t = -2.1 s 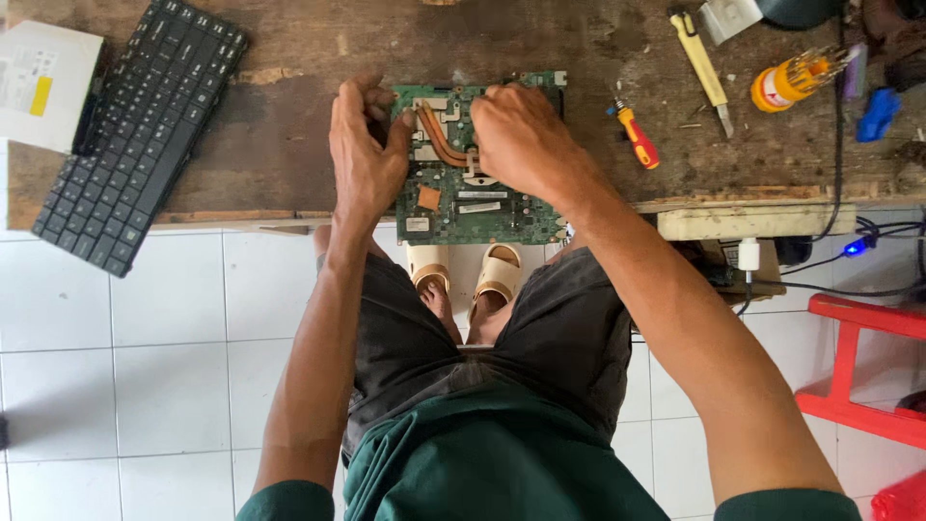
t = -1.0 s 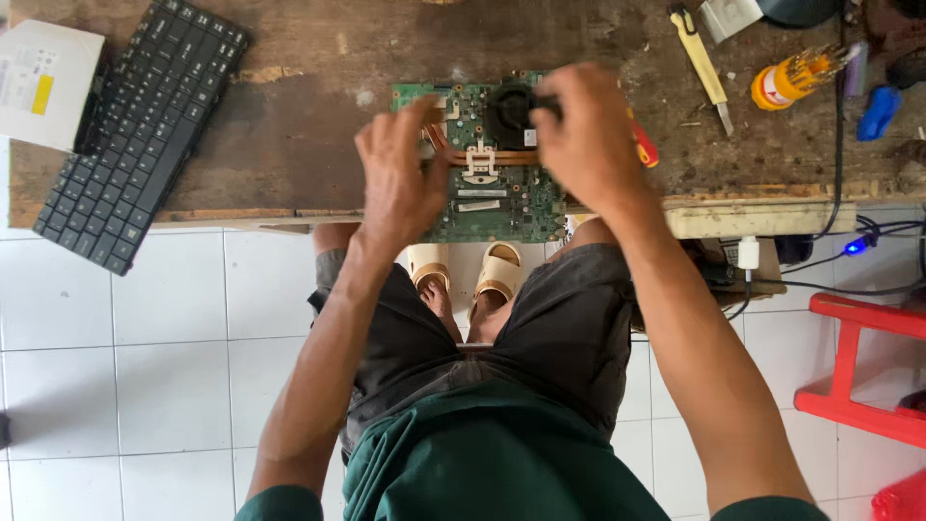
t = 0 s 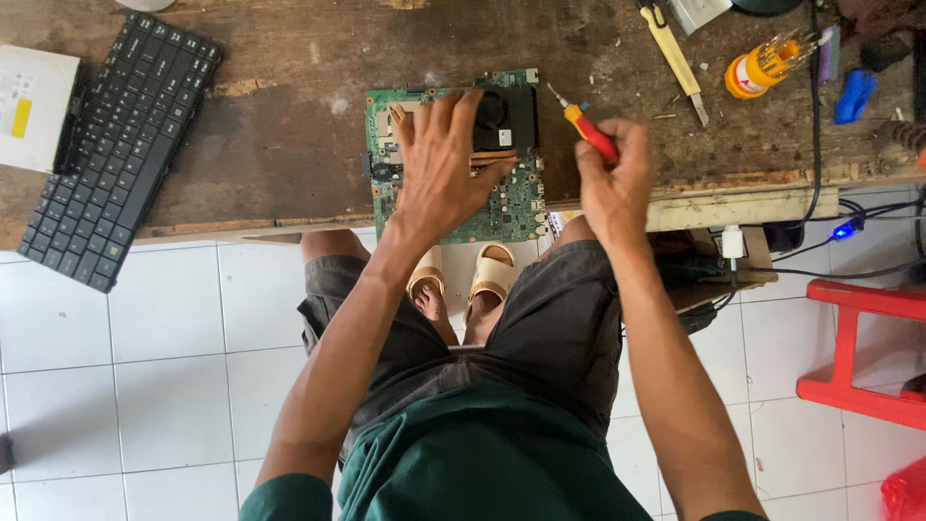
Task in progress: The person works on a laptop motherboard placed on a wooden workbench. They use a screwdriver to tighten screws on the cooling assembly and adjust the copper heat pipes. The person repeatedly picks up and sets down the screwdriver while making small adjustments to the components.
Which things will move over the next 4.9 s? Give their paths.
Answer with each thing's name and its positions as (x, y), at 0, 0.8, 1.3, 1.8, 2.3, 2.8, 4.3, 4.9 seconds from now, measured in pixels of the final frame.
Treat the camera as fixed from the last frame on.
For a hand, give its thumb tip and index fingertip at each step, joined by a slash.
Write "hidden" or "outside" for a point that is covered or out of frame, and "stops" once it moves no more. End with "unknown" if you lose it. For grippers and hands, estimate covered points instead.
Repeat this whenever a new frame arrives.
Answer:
green laptop motherboard with fan and copper heat pipes: (457, 161) (456, 158) (455, 154) (443, 131) stops
red and yellow screwdriver: (587, 129) (569, 139) (564, 136) (546, 143) (508, 138) (505, 137) (474, 116) (471, 113)
left hand: (518, 157)/(477, 96) (508, 160)/(496, 92) (515, 152)/(489, 93) (423, 141)/(437, 100) (457, 163)/(452, 101) (458, 161)/(454, 100) (456, 147)/(470, 116) (458, 148)/(466, 124)
right hand: (582, 147)/(598, 128) (560, 154)/(581, 132) (557, 155)/(573, 127) (542, 144)/(547, 133) (497, 137)/(505, 126) (494, 133)/(502, 121) (450, 130)/(461, 96) (482, 126)/(461, 98)

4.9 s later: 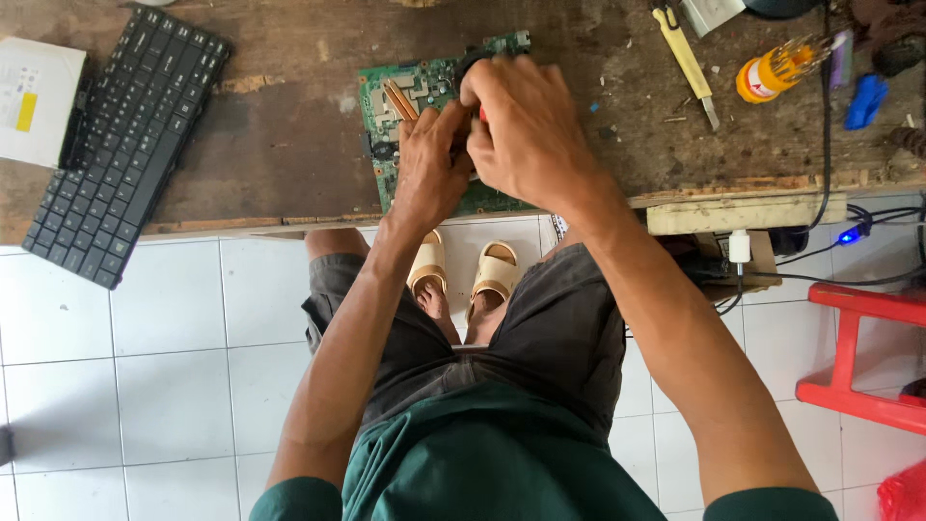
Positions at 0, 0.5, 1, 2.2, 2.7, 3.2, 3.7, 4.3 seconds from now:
red and yellow screwdriver: (482, 114) (486, 125) hidden (507, 112) (610, 109) (595, 114) (583, 109) (595, 108)
left hand: (466, 149)/(474, 125) (466, 142)/(483, 106) (470, 153)/(472, 118) (477, 151)/(476, 92) (479, 145)/(479, 98) (480, 147)/(477, 105) (480, 149)/(473, 109) (475, 149)/(474, 97)
right hand: (491, 127)/(472, 100) (462, 134)/(479, 90) (466, 102)/(488, 119) (497, 117)/(492, 95) (605, 105)/(616, 86) (586, 110)/(593, 101) (545, 115)/(565, 105) (476, 140)/(494, 138)

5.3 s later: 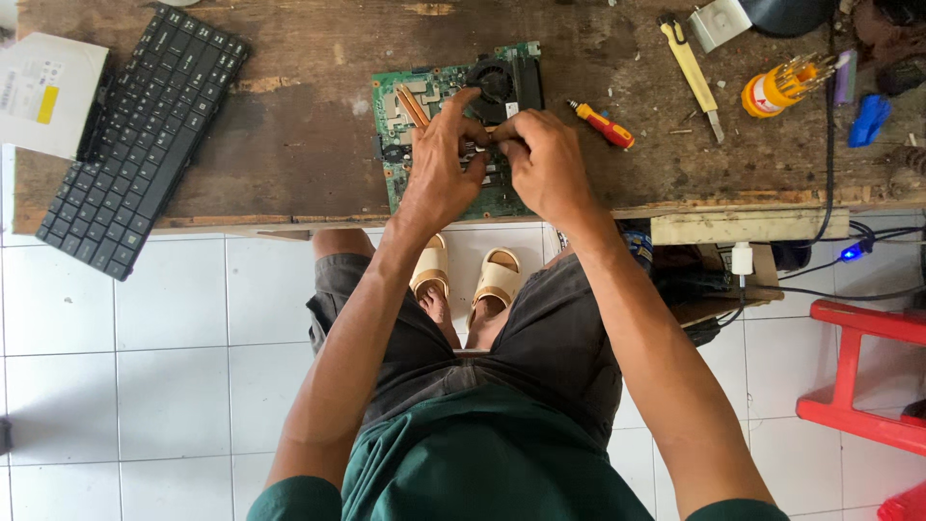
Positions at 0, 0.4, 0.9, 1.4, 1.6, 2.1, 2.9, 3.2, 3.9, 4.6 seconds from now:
left hand: (480, 159)/(479, 93) (489, 147)/(493, 104) (489, 143)/(500, 111) (499, 152)/(493, 109) (470, 150)/(490, 107) (489, 153)/(493, 111) (493, 147)/(489, 107) (478, 152)/(491, 111) (479, 143)/(490, 119) (492, 143)/(492, 108)
right hand: (506, 143)/(499, 139) (551, 128)/(547, 122) (604, 127)/(598, 121) (601, 131)/(594, 126) (601, 130)/(593, 125) (599, 126)/(594, 125) (597, 126)/(594, 125) (601, 129)/(595, 126) (601, 130)/(593, 127) (599, 118)/(603, 127)

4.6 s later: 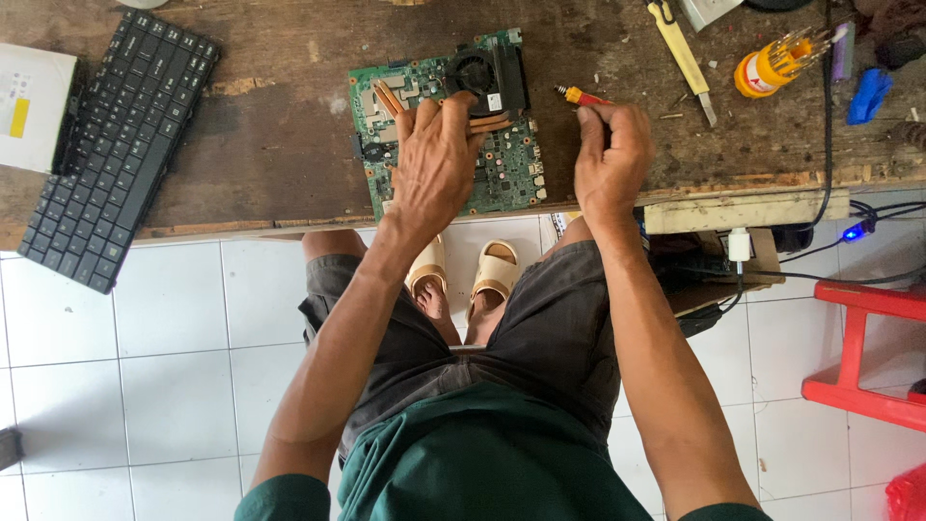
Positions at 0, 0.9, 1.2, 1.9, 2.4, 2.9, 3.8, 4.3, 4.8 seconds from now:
red and yellow screwdriver: (592, 101) (599, 97) (515, 139) (479, 172) (470, 172) (460, 133) (436, 131) (424, 130) (429, 121)
left hand: (476, 138)/(473, 102) (410, 169)/(409, 153) (422, 170)/(423, 156) (441, 188)/(433, 195) (442, 190)/(430, 173) (424, 172)/(406, 131) (425, 176)/(414, 143) (423, 181)/(399, 121) (421, 184)/(395, 117)
right hand: (584, 107)/(589, 116) (598, 109)/(615, 101) (517, 150)/(523, 130) (471, 171)/(467, 162) (454, 170)/(453, 157) (442, 139)/(450, 127) (376, 127)/(444, 124) (430, 145)/(411, 133) (401, 145)/(410, 98)

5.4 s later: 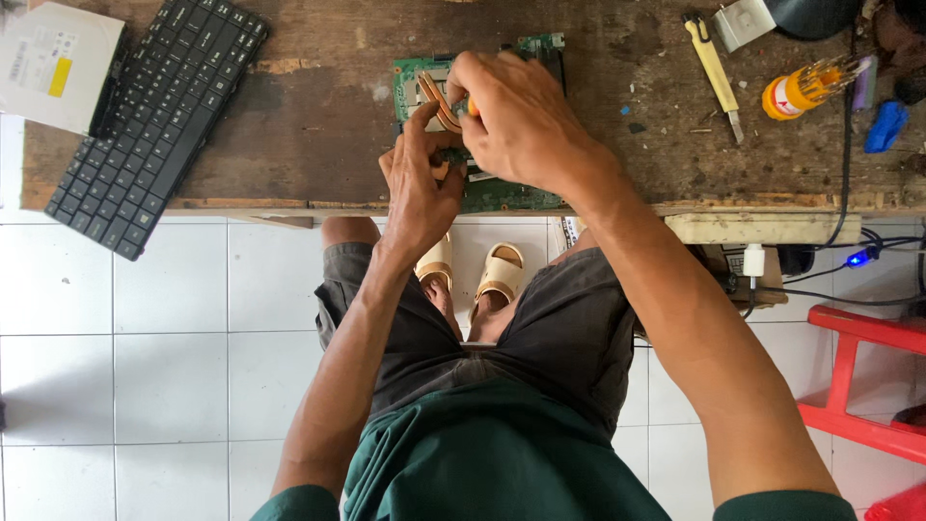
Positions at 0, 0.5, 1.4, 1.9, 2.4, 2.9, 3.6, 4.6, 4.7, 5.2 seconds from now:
red and yellow screwdriver: (472, 109) (473, 112) (495, 104) (521, 107) (485, 112) (548, 98) (628, 116) stops
left hand: (454, 176)/(439, 107) (449, 173)/(439, 107) (455, 159)/(446, 97) (457, 150)/(456, 96) (451, 160)/(443, 96) (465, 143)/(457, 97) (452, 143)/(475, 117) (444, 152)/(478, 117) (449, 144)/(476, 115) (461, 137)/(471, 120)
right hand: (474, 120)/(460, 98) (472, 136)/(462, 97) (471, 102)/(477, 98) (512, 114)/(508, 81) (460, 124)/(469, 79) (535, 91)/(540, 77) (630, 107)/(636, 99) (628, 109)/(635, 101) (628, 109)/(634, 101) (624, 114)/(631, 111)

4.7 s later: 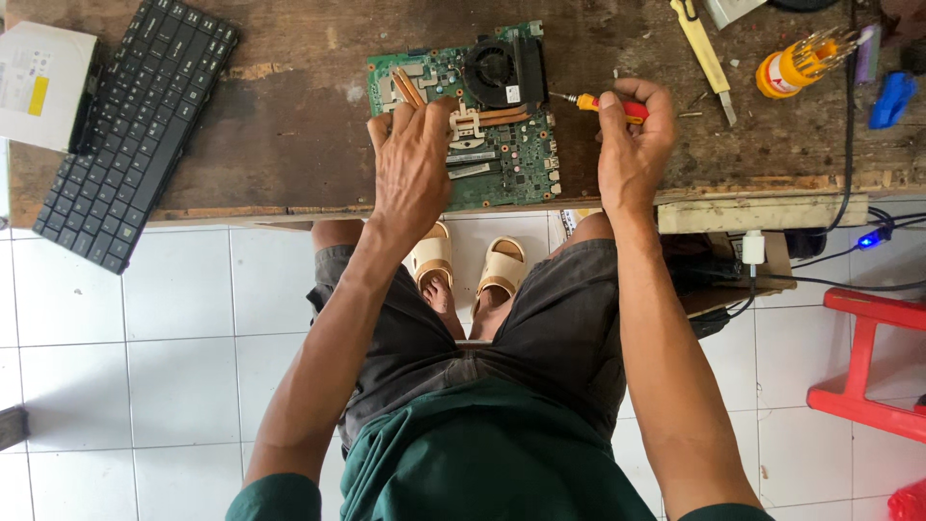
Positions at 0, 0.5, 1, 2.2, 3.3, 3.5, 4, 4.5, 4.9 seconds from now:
left hand: (427, 143)/(452, 112) (439, 135)/(448, 118) (448, 128)/(448, 116) (444, 136)/(448, 109) (444, 134)/(460, 76) (452, 120)/(458, 78) (448, 111)/(455, 74) (441, 122)/(450, 79) (437, 149)/(442, 107)
right hand: (610, 97)/(616, 89) (606, 102)/(614, 99) (481, 138)/(503, 138) (490, 135)/(505, 132) (506, 141)/(505, 133) (487, 135)/(505, 130) (489, 129)/(503, 128) (491, 137)/(504, 129) (484, 131)/(501, 129)

